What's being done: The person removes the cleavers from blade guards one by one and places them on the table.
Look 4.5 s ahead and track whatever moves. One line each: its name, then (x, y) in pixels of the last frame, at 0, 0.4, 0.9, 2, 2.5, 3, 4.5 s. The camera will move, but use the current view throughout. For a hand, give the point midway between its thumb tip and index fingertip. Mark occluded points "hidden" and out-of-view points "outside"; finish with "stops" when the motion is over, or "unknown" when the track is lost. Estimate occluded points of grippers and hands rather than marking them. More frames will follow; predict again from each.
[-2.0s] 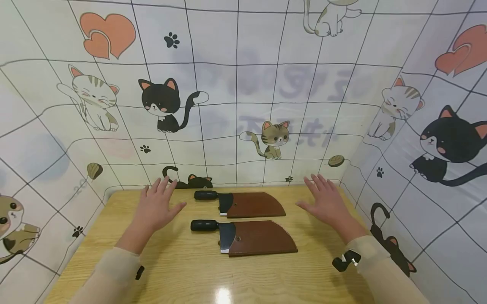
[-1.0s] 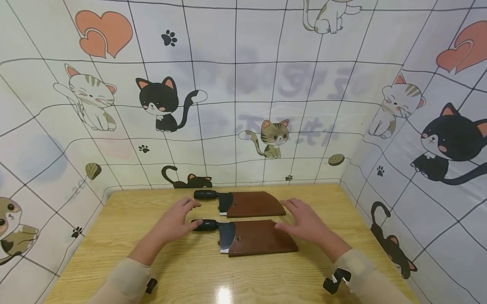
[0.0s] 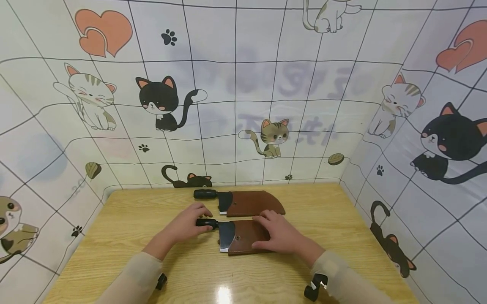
right hand: (255, 232) (248, 236) (244, 239) (245, 236) stops

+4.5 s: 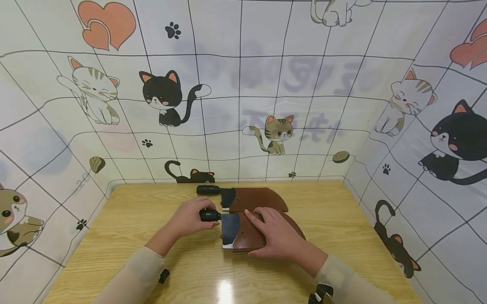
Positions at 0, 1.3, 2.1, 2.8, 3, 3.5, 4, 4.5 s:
black-handled cleaver: (230, 228) (226, 227) (225, 227) (223, 227) (223, 227) (223, 226) (219, 226) (218, 226)
brown leather blade guard: (263, 233) (271, 232) (270, 232) (269, 233) (270, 233) stops
left hand: (219, 219) (212, 217) (212, 216) (210, 217) (211, 216) (212, 215) (207, 214) (206, 215)
right hand: (250, 234) (258, 230) (257, 231) (258, 231) (258, 232) (258, 231) stops

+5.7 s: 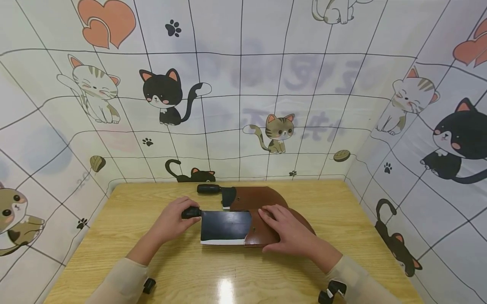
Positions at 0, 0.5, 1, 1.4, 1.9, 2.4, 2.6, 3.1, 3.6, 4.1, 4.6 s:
black-handled cleaver: (215, 226) (211, 226) (211, 227) (209, 226) (206, 227) (203, 226) (201, 226) (197, 227) (194, 229) stops
brown leather blade guard: (276, 231) (277, 231) (277, 231) (279, 231) (279, 231) (281, 230) (281, 231) (286, 231) (290, 231) stops
left hand: (202, 215) (199, 215) (198, 215) (196, 215) (194, 215) (190, 214) (189, 215) (184, 216) (181, 218) stops
right hand: (264, 232) (264, 230) (265, 231) (266, 231) (266, 231) (268, 230) (269, 230) (274, 230) (277, 232) stops

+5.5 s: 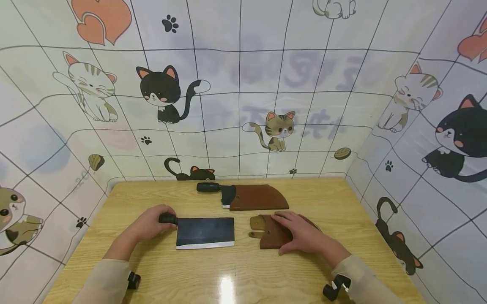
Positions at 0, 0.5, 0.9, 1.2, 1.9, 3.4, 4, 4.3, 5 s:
left hand: (178, 223) (179, 222) (181, 220) (185, 212) (207, 192) (224, 187) (224, 184) (224, 182) (225, 180)
right hand: (277, 234) (277, 234) (276, 230) (274, 222) (257, 201) (238, 198) (239, 194) (240, 191) (241, 190)

